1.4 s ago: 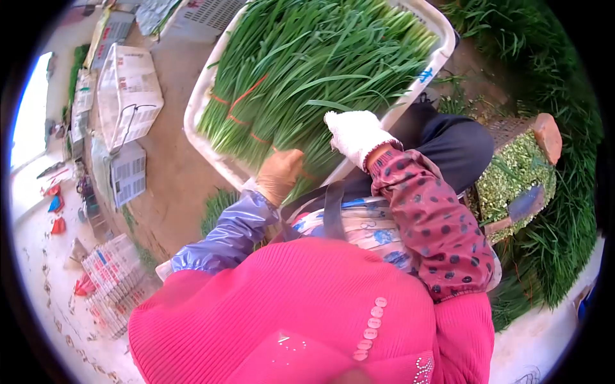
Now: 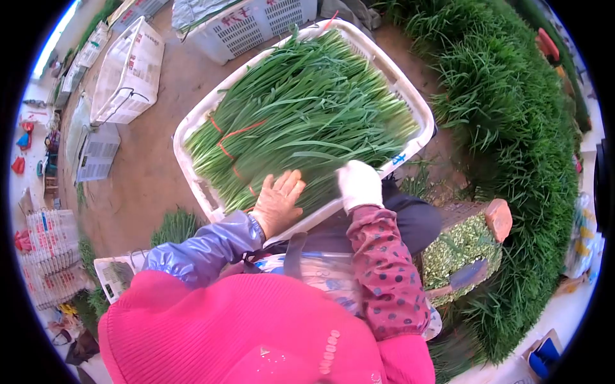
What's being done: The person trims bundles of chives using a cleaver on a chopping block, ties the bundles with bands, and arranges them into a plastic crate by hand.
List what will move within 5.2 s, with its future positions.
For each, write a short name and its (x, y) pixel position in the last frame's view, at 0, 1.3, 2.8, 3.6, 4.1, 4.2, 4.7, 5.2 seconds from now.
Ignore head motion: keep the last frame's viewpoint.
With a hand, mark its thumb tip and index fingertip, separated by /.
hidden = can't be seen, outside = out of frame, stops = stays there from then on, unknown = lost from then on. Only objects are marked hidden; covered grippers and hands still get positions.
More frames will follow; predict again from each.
chive bundle tied with red band: hidden hidden (306, 328) (445, 376) (430, 327) (441, 318) (473, 252) (496, 214)
chive bundle tied with red band: hidden hidden (319, 345) (319, 345) (319, 345) (319, 345) (336, 332) (373, 378)
left hand: (302, 211)/(302, 184) (315, 77)/(291, 62) (378, 61)/(406, 50) (394, 382)/(419, 372) (494, 351)/(506, 316) (508, 344)/(517, 312) (531, 264)/(536, 245) (537, 216)/(540, 192)
right hand: (337, 173)/(347, 174) (344, 154)/(343, 138) (312, 327)/(327, 338) outside (349, 346)/(355, 354) (342, 345)/(351, 350) (333, 333)/(352, 339) (366, 379)/outside

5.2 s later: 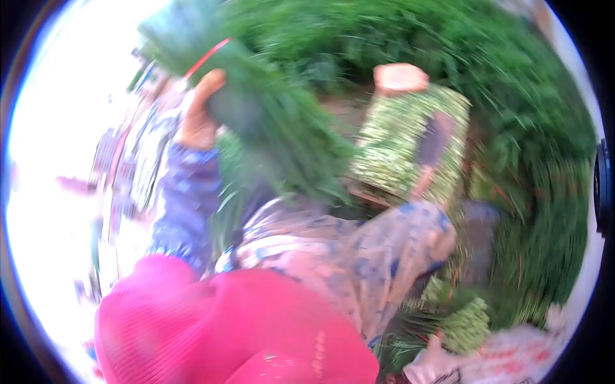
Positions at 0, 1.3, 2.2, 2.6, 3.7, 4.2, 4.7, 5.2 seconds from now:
chive bundle tied with red band: (245, 101) (234, 175) (244, 175) (244, 175) (240, 164) (248, 166) (251, 162) (243, 159)
chive bundle tied with red band: (452, 331) (246, 172) (257, 175) (257, 175) (246, 170) (258, 174) (265, 175) (255, 164)
left hand: (208, 80)/(221, 66) (227, 158)/(225, 150) (224, 237)/(211, 213) (202, 261)/(200, 262) (237, 151)/(215, 137) (250, 146)/(227, 141) (256, 156)/(232, 142) (259, 166)/(231, 142)
right hand: (441, 338)/(486, 336) (240, 131)/(256, 113) (250, 228)/(256, 228) (242, 229)/(249, 228) (247, 146)/(247, 130) (257, 149)/(259, 132) (259, 153)/(261, 133) (242, 139)/(234, 136)

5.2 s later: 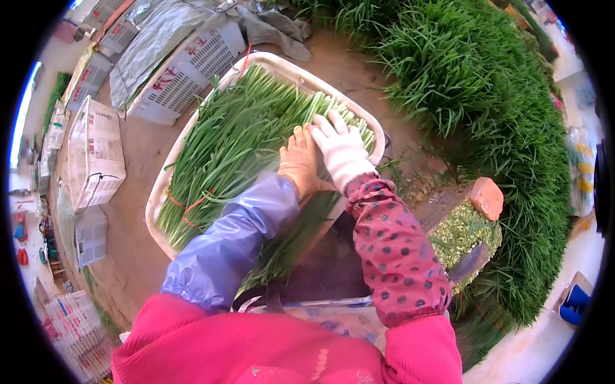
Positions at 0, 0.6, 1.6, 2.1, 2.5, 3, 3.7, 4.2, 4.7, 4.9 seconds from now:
chive bundle tied with red band: (293, 149) (299, 144) (289, 159) (280, 164) (298, 159) stops
left hand: (323, 189)/(298, 127) (317, 152)/(291, 121) (266, 176)/(264, 144) (276, 191)/(276, 169) (277, 206)/(270, 165) (328, 153)/(293, 108) (324, 151)/(297, 117) (338, 172)/(302, 115) (323, 161)/(301, 113) (317, 141)/(296, 113)
right hand: (324, 144)/(313, 128) (337, 155)/(330, 139) (340, 139)/(347, 108) (304, 115)/(312, 106) (400, 91)/(415, 82) (314, 101)/(317, 82) (325, 134)/(324, 109) (321, 132)/(325, 109) (458, 271)/(467, 262) (412, 376)/(422, 373)

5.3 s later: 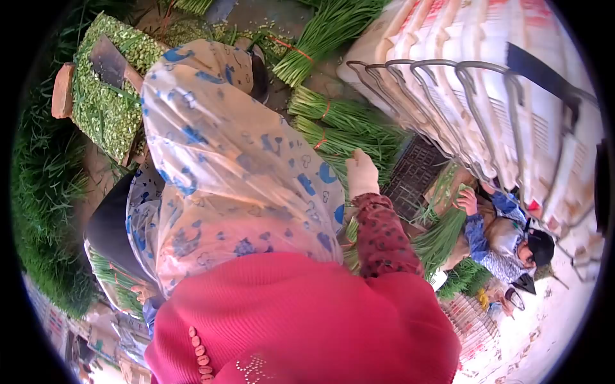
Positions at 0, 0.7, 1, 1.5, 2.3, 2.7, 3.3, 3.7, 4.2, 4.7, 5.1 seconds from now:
chive bundle tied with red band: (344, 115) (310, 117) (334, 113) (200, 51) hidden outside outside outside (138, 319) (142, 310) (142, 308)
chive bundle tied with red band: (338, 151) (338, 151) (338, 151) (338, 151) (317, 122) (302, 48) outside outside (125, 316) (124, 309) (128, 289)
left hand: (127, 263)/(118, 278) (93, 233)/(67, 236) (109, 169)/(72, 153) (164, 130)/(124, 95) unknown
right hand: (351, 160)/(355, 156) (322, 119)/(320, 85) (338, 123)/(354, 90) (107, 167)/(84, 155) (316, 137)/(331, 115) (305, 82)/(319, 40) unknown

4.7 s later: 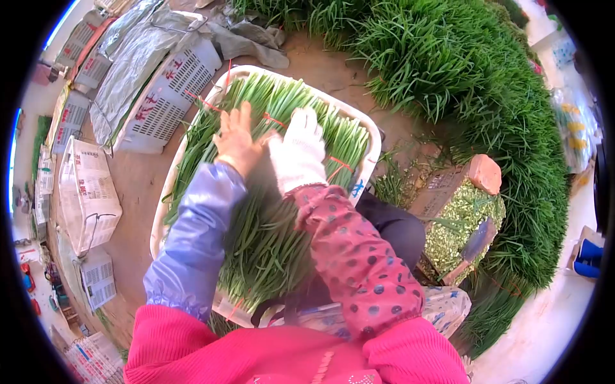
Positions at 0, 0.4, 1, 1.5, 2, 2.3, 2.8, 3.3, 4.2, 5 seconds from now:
chive bundle tied with red band: (274, 149) (273, 143) (257, 163) stops
chive bundle tied with red band: hidden hidden hidden (343, 355) (342, 348) (385, 353) (478, 363) (499, 329) (487, 304) (444, 232)
left hand: (270, 136)/(243, 102) (276, 161)/(263, 124) (254, 125)/(248, 99) (214, 126)/(218, 91) (268, 127)/(288, 92) (400, 171)/(430, 156) (448, 356)/(493, 341) (478, 347)/(498, 313) (484, 316)/(500, 285) (436, 207)/(450, 191)
right hand: (273, 136)/(300, 110) (277, 123)/(289, 100) (462, 340)/(467, 338) (345, 352)/(348, 350) (341, 339)/(352, 337) (375, 352)/(387, 359) (465, 364)/(483, 363) (492, 337)/(523, 335) outside/(476, 352) (448, 313)/(465, 298)

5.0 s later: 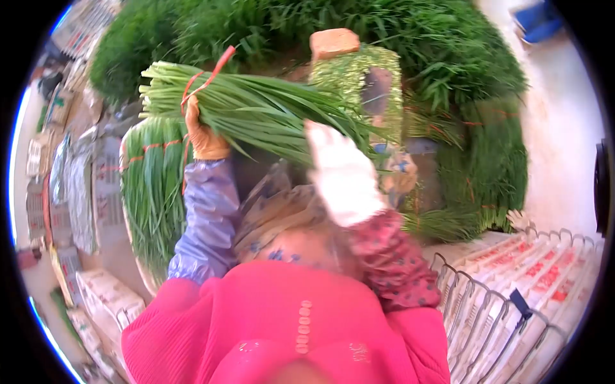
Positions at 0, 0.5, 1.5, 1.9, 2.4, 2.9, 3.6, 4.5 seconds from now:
chive bundle tied with red band: (240, 106) (213, 118) (57, 254) (106, 229) (132, 175) (134, 179) (143, 177) (143, 211)
left hand: (188, 101)/(204, 84) (200, 132)/(211, 85) (56, 265)/(51, 256) (104, 224)/(94, 220) (131, 176)/(118, 167) (137, 174)/(132, 170) (143, 175)/(135, 172) (142, 214)/(126, 218)
right hand: (325, 158)/(316, 129) (257, 145)/(268, 53) (194, 160)/(179, 141) (191, 164)/(184, 152) (165, 148)/(161, 139) (120, 170)/(124, 162) (150, 197)/(138, 189) (177, 146)/(165, 138)

